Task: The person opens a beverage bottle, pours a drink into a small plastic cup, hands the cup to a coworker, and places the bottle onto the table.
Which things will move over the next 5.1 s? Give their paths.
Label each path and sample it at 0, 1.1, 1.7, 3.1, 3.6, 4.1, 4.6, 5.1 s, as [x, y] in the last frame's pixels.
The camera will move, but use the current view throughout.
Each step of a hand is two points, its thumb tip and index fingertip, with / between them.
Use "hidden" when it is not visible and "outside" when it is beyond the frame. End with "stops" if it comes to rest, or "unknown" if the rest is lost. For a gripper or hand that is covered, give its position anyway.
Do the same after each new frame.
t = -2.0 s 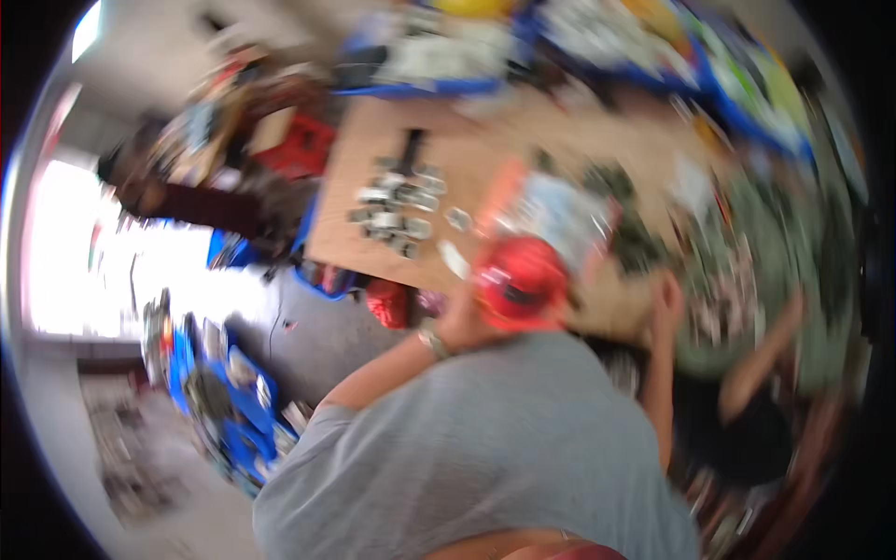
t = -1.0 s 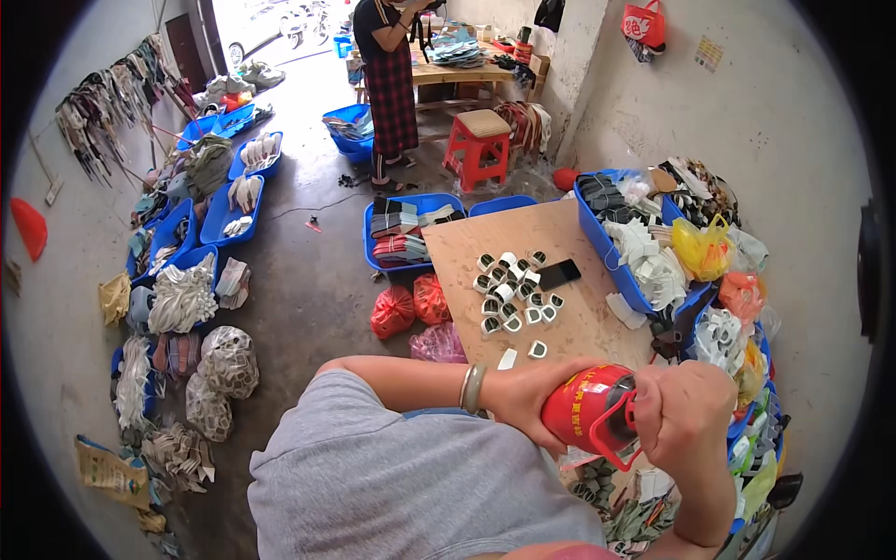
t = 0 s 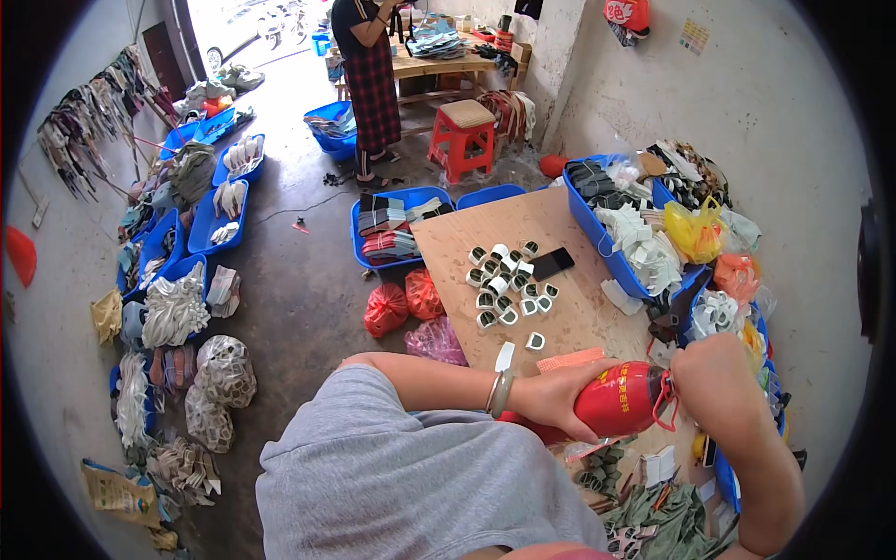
large red beverage bottle: [605, 402] [593, 399] [587, 393] [555, 374] [554, 410] [537, 458] [561, 453] [598, 434]
left hand: [588, 446]/[628, 358] [573, 439]/[617, 356] [575, 434]/[611, 357] [550, 415]/[569, 334] [542, 453]/[567, 361] [518, 508]/[543, 395] [537, 502]/[570, 397] [567, 478]/[609, 387]
right hand: [689, 381]/[690, 377] [669, 366]/[671, 364] [661, 352]/[663, 354] [616, 316]/[619, 315] [617, 400]/[606, 357] [574, 422]/[571, 414] [610, 427]/[608, 401] [651, 403]/[655, 393]

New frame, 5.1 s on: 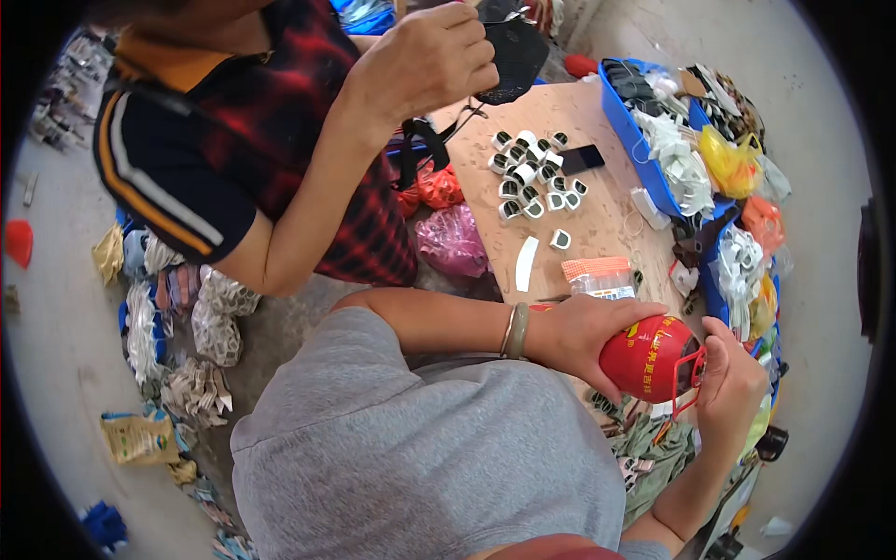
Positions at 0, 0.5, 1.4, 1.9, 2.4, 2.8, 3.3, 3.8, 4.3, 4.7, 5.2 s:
large red beverage bottle: [650, 358] [655, 321] [596, 286] [589, 302] [586, 300] [580, 296] [563, 287] [558, 290] [555, 286] [555, 292] [551, 293]
left hand: [606, 404]/[664, 305] [617, 371]/[671, 278] [574, 338]/[594, 237] [565, 351]/[592, 250] [567, 348]/[586, 250] [562, 346]/[579, 244] [549, 341]/[563, 239] [542, 343]/[555, 241] [538, 336]/[552, 235] stops
right hand: [715, 336]/[714, 324] [721, 299]/[714, 297] [542, 89]/[539, 59] [521, 100]/[505, 37] [506, 101]/[507, 65] [540, 98]/[550, 106] [559, 121]/[560, 120] [532, 126]/[516, 94] [544, 108]/[542, 77] [527, 87]/[533, 64] [542, 95]/[549, 58]

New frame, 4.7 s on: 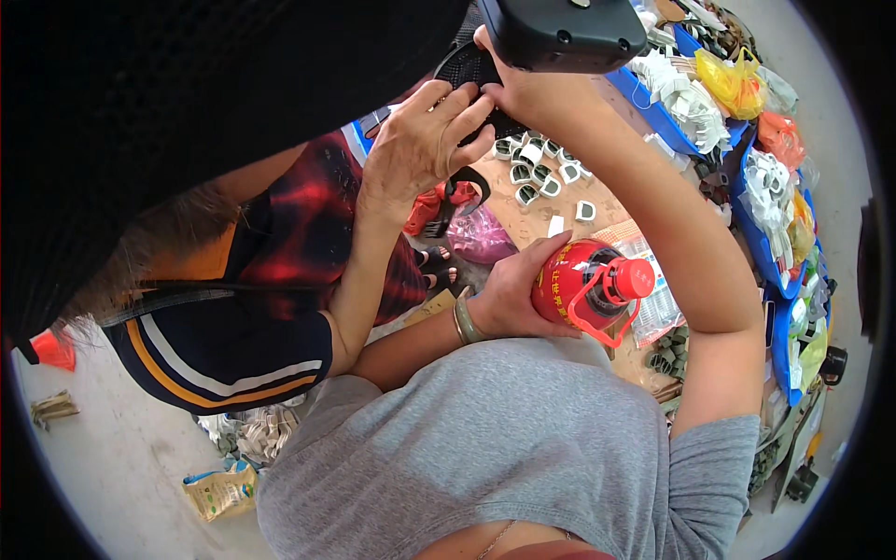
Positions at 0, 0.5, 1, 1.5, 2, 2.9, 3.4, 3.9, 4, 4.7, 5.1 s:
large red beverage bottle: [580, 286] [576, 288] [574, 288] [583, 295] [592, 304] [595, 308] [602, 302] [611, 300] [611, 300] [612, 314] [607, 302]
left hand: [575, 334]/[568, 232] [570, 337]/[565, 236] [568, 334]/[560, 234] [577, 344]/[577, 240] [581, 352]/[587, 248] [581, 351]/[590, 250] [589, 351]/[596, 247] [597, 351]/[605, 247] [599, 350]/[607, 247] [595, 353]/[613, 263] [593, 344]/[602, 248]
right hand: [492, 78]/[489, 51] [509, 82]/[502, 42] [516, 74]/[502, 27] [519, 62]/[499, 2] [516, 61]/[500, 3] [505, 82]/[485, 23] [508, 99]/[483, 39] [517, 102]/[481, 42] [518, 99]/[479, 40] [533, 94]/[499, 34] [530, 91]/[496, 37]

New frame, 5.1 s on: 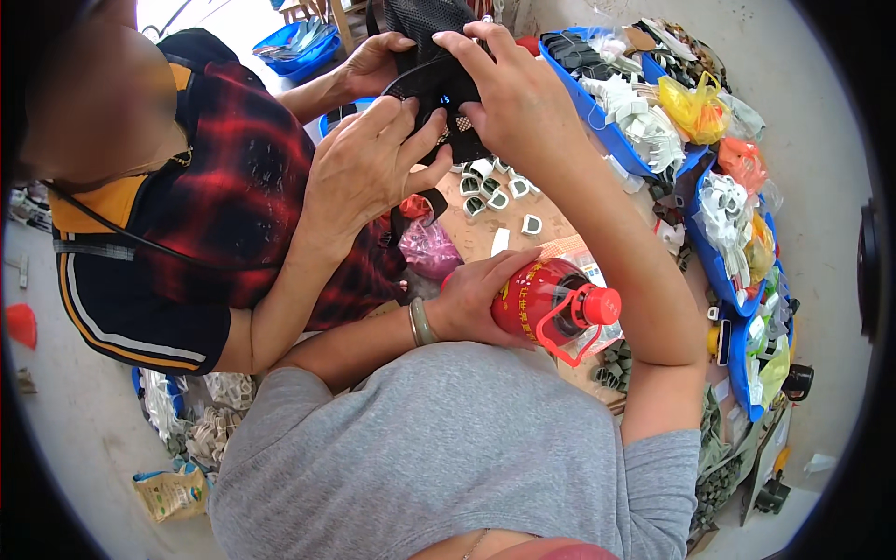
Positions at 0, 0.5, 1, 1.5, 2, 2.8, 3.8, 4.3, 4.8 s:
large red beverage bottle: [543, 301] [543, 293] [532, 286] [545, 291] [550, 316] [552, 337] [547, 308] [540, 346] [536, 376]
left hand: [530, 344]/[539, 246] [531, 339]/[534, 239] [523, 329]/[519, 231] [535, 339]/[531, 237] [541, 353]/[541, 261] [548, 382]/[544, 288] [542, 358]/[534, 260] [530, 381]/[522, 296] [532, 404]/[527, 326]
right hand: [475, 91]/[446, 39] [469, 90]/[442, 38] [458, 102]/[439, 38] [460, 99]/[438, 50] [501, 78]/[495, 21] [579, 216]/[577, 192] [565, 339]/[561, 291] [523, 416]/[574, 300] [509, 433]/[567, 337]

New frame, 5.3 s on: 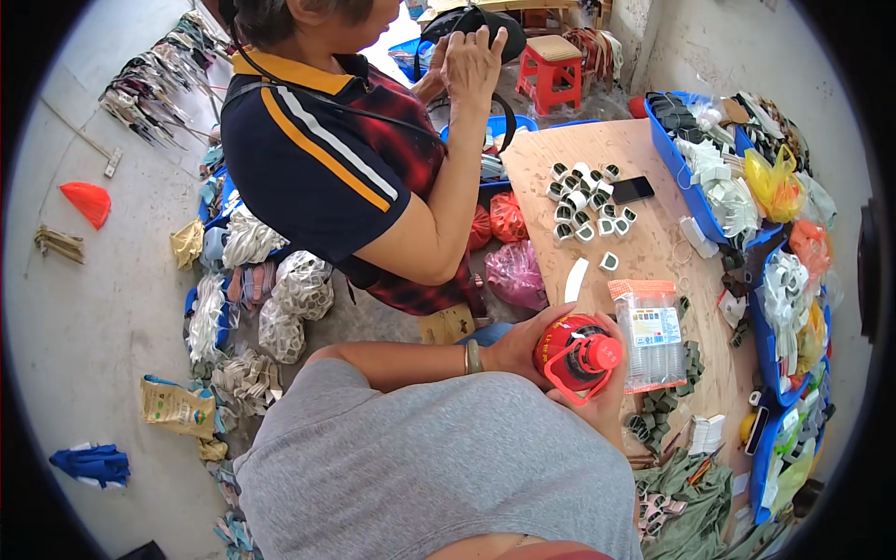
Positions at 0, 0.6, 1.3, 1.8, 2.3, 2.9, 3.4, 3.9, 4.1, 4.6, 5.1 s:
large red beverage bottle: [574, 351] [562, 340] [569, 341] [571, 339] [557, 333] [570, 326] [584, 308] [578, 309] [578, 322] [574, 345] [567, 338]
left hand: [560, 390]/[572, 304] [555, 385]/[552, 288] [557, 383]/[559, 292] [554, 377]/[559, 291] [543, 325]/[543, 294] [561, 361]/[562, 276] [573, 348]/[578, 266] [574, 359]/[572, 268] [572, 369]/[566, 273] [566, 387]/[565, 295] [556, 378]/[558, 290]
right hand: [541, 400]/[608, 316] [535, 392]/[587, 298] [541, 396]/[594, 299] [634, 223]/[650, 201] [589, 141]/[598, 137] [580, 118]/[590, 117] [573, 114]/[583, 110] [603, 299]/[599, 295] [581, 329]/[588, 305] [568, 358]/[586, 325] [565, 348]/[577, 320]

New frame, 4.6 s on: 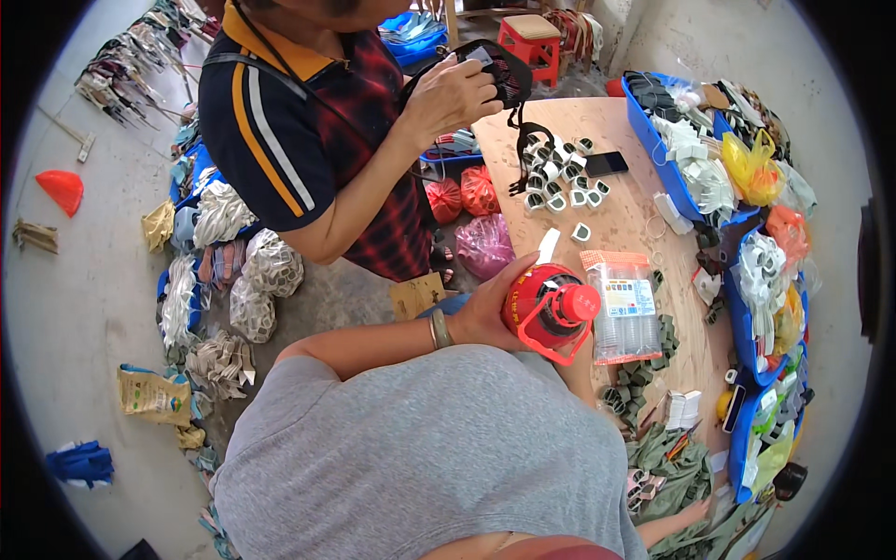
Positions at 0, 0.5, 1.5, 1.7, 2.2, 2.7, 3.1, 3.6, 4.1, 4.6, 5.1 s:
large red beverage bottle: [546, 308] [538, 302] [542, 284] [549, 285] [554, 291] [549, 292] [572, 326] [580, 320] [589, 308] [586, 313] [583, 316]
left hand: [538, 352]/[536, 255] [527, 343]/[528, 251] [535, 321]/[528, 235] [540, 325]/[537, 230] [549, 331]/[551, 233] [548, 317]/[558, 278] [574, 339]/[590, 318] [564, 352]/[594, 302] [571, 336]/[597, 281] [561, 329]/[588, 286] [522, 169]/[500, 119]
right hand: [540, 324]/[558, 290] [537, 313]/[549, 284] [537, 292]/[546, 263] [540, 294]/[549, 268] [543, 297]/[553, 272] [555, 341]/[594, 258] [546, 358]/[610, 299] [558, 333]/[606, 308] [566, 325]/[613, 296] [562, 329]/[612, 299] [562, 338]/[614, 305]

